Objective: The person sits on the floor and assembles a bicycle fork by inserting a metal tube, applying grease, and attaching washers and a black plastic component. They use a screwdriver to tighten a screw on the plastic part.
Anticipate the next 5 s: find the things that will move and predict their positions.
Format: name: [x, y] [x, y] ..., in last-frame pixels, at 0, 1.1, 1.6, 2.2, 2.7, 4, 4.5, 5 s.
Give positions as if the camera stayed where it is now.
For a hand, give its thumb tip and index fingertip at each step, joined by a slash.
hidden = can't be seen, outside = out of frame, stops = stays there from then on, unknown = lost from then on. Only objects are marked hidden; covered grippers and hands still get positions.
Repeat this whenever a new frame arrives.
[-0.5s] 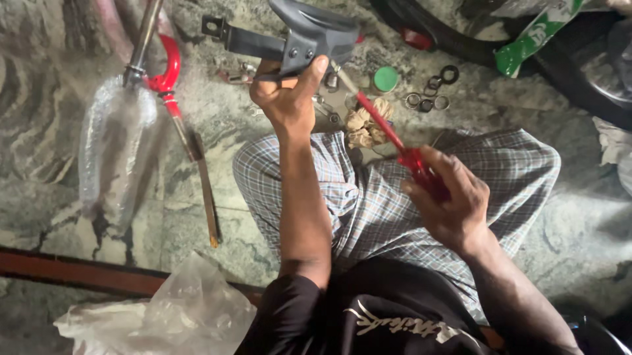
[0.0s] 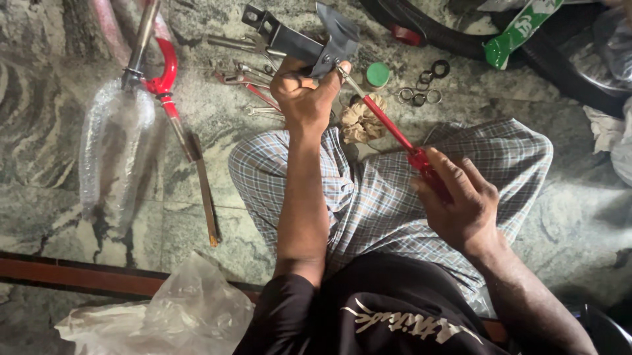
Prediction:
black plastic mudguard with metal bracket: [328, 43] [356, 51] [366, 50] [346, 25] [333, 40] [328, 36] [255, 69] [324, 119]
red-handled screwdriver: [407, 146] [429, 163] [427, 172] [403, 141] [393, 145] [372, 138] [345, 139] [351, 141]
left hand: [341, 66]/[329, 58] [370, 76]/[363, 63] [371, 79]/[370, 70] [349, 53]/[341, 43] [342, 57]/[340, 43] [338, 63]/[335, 56] [336, 49]/[337, 23] [401, 98]/[399, 76]
right hand: [414, 182]/[433, 151] [436, 207]/[446, 169] [435, 214]/[446, 175] [405, 171]/[427, 142] [410, 175]/[400, 153] [407, 153]/[367, 152] [365, 151]/[362, 132] [377, 130]/[378, 93]

